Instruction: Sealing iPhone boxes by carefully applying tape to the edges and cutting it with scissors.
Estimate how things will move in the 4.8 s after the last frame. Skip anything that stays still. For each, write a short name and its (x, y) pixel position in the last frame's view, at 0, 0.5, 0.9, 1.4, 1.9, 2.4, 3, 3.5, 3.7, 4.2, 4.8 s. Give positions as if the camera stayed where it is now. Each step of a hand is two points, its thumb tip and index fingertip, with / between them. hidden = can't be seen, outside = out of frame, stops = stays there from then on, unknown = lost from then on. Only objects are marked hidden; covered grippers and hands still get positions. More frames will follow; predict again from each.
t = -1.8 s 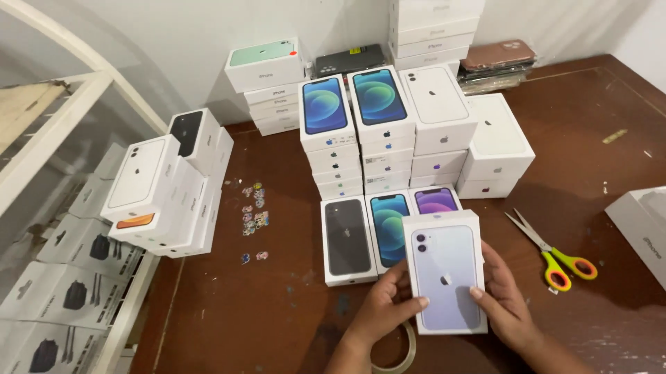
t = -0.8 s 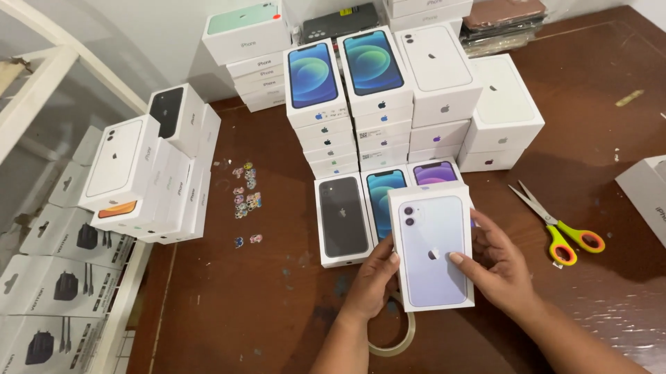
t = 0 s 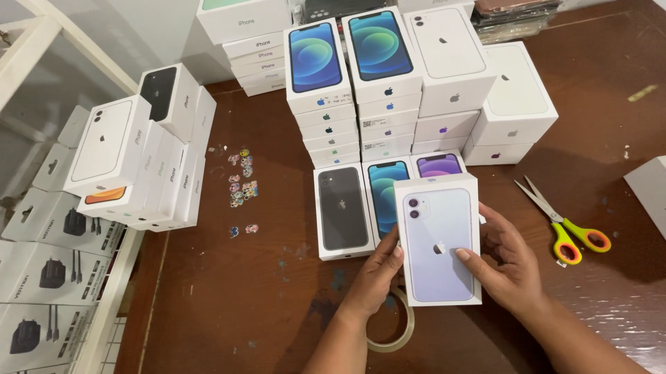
white box with lavender iPhone picture: (439, 243) (439, 242) (438, 237) (473, 233) (460, 232) (480, 278) (447, 206) stops
left hand: (401, 248)/(408, 217) (402, 248)/(410, 217) (407, 253)/(408, 218) (438, 274)/(411, 217) (445, 278)/(424, 223) (436, 297)/(406, 214) (430, 274)/(406, 213) (423, 280)/(405, 215) (421, 281)/(406, 215) (417, 280)/(405, 214) (422, 276)/(402, 213)
right hand: (462, 254)/(477, 207) (464, 254)/(477, 206) (457, 255)/(471, 206) (518, 257)/(470, 240) (483, 235)/(475, 205) (529, 241)/(506, 191) (484, 247)/(481, 198) (477, 253)/(479, 201) (477, 252)/(477, 202) (473, 251)/(474, 202) (471, 255)/(474, 204)

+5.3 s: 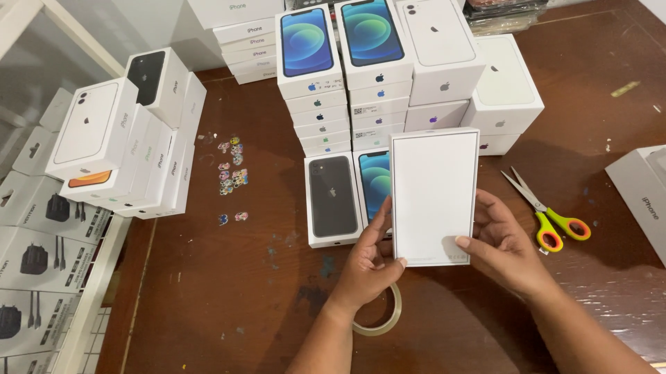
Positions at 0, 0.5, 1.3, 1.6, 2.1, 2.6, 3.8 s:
white box with lavender iPhone picture: (434, 197) (431, 197) (428, 220) (426, 219) (430, 219) (433, 214) (428, 212)
left hand: (406, 262)/(390, 200) (402, 259)/(390, 200) (399, 258)/(391, 221) (395, 256)/(386, 223) (401, 255)/(388, 218) (396, 250)/(391, 212) (390, 250)/(389, 210)

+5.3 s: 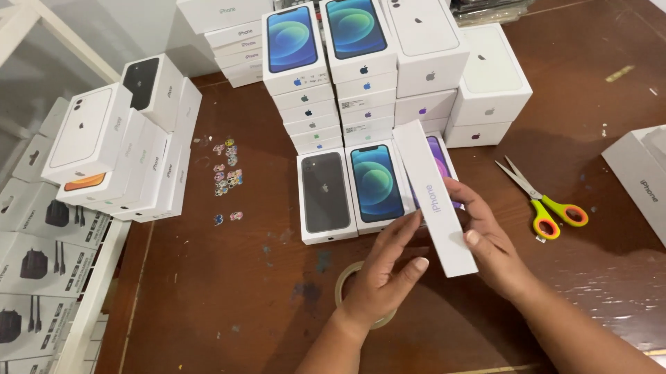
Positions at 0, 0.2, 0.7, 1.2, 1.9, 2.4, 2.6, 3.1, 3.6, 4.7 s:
white box with lavender iPhone picture: (434, 198) (434, 199) (430, 224) (397, 227) (406, 246) (385, 239) (383, 238) (453, 284) (483, 296) (458, 280)
left hand: (421, 263)/(416, 218) (423, 261)/(418, 219) (421, 252)/(414, 215) (388, 255)/(379, 231) (362, 234)/(405, 212) (345, 232)/(374, 213) (363, 238)/(376, 219) (437, 282)/(441, 252) outside/(501, 328) (456, 354)/(488, 303)
right hand: (469, 235)/(444, 184) (460, 240)/(442, 184) (431, 251)/(472, 188) (440, 258)/(448, 205) (441, 281)/(454, 242) (418, 300)/(413, 264) (433, 334)/(418, 262) (477, 200)/(422, 213) (472, 252)/(460, 224) (458, 249)/(476, 238)

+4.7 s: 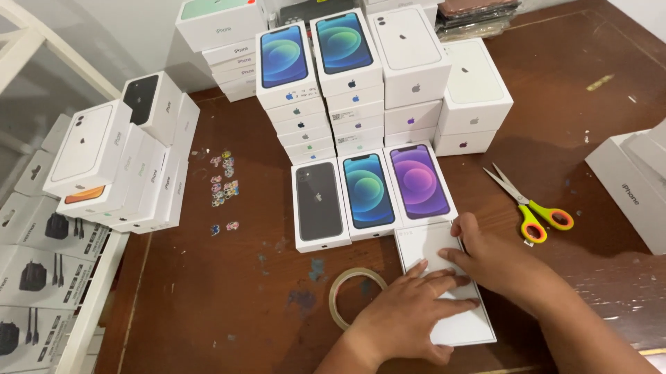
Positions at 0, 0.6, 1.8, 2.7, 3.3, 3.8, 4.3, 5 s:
white box with lavender iPhone picture: (445, 283) (446, 274) (430, 279) stops
roll of clear tape: (360, 299) (360, 299) (390, 325) (385, 332) (361, 283) (378, 350) (358, 317) (348, 313)
left hand: (445, 356)/(476, 305) (453, 341)/(470, 279) (416, 372)/(348, 286) (391, 357)/(381, 330) (401, 304)/(397, 260) (400, 321)/(373, 251) (388, 290)/(392, 242) (357, 271)/(354, 236)
right hand: (446, 253)/(463, 241) (447, 245)/(463, 239) (432, 305)/(401, 252) (406, 275)/(404, 271) (416, 278)/(408, 268) (411, 279)/(404, 270) (416, 255)/(411, 252) (484, 233)/(501, 214)

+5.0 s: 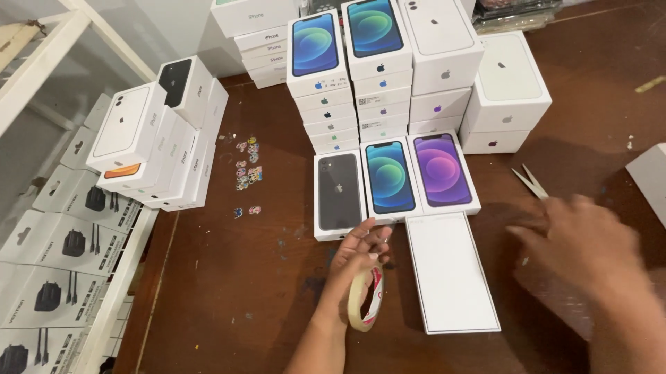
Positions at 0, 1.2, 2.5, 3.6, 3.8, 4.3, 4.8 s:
yellow-handled scissors: (542, 195) (551, 193) (447, 277) (460, 270) (507, 245) (540, 219) (530, 219)
left hand: (377, 257)/(376, 223) (377, 259)/(375, 218) (390, 265)/(385, 216) (386, 265)/(382, 216) (387, 264)/(382, 216) (387, 264)/(381, 216) (392, 268)/(385, 219)
right hand: (510, 229)/(529, 211) (559, 225)/(582, 218) (476, 312)/(493, 303) (484, 296)/(485, 302) (524, 284)/(513, 261) (541, 241)/(574, 225) (530, 235)/(518, 228)

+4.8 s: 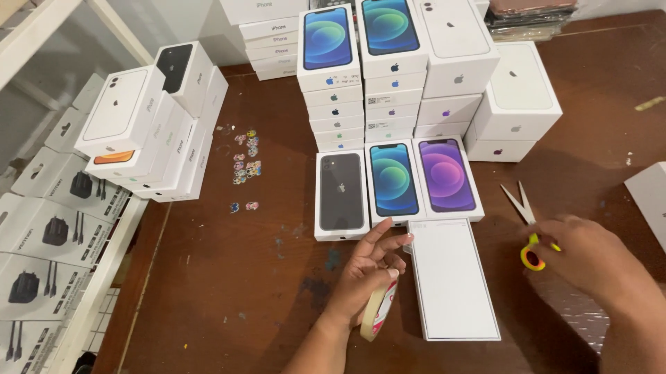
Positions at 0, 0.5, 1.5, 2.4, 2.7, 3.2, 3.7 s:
roll of clear tape: (380, 305) (391, 319) (370, 308) (362, 302) stops
small piece of clear tape: (407, 247) (431, 264) (470, 242) (437, 259) (434, 249) (434, 261) (436, 262)
left hand: (396, 274)/(391, 224) (416, 292)/(419, 244) (389, 268)/(400, 236) (432, 265)/(429, 239) (413, 258)/(421, 239) (420, 260)/(418, 252) (419, 262)/(419, 258)
right hand: (533, 246)/(521, 239) (445, 276)/(441, 239) (486, 240)/(486, 237) (451, 261)/(451, 252) (449, 253)/(447, 245) (448, 265)/(449, 255) (449, 264)/(452, 256)

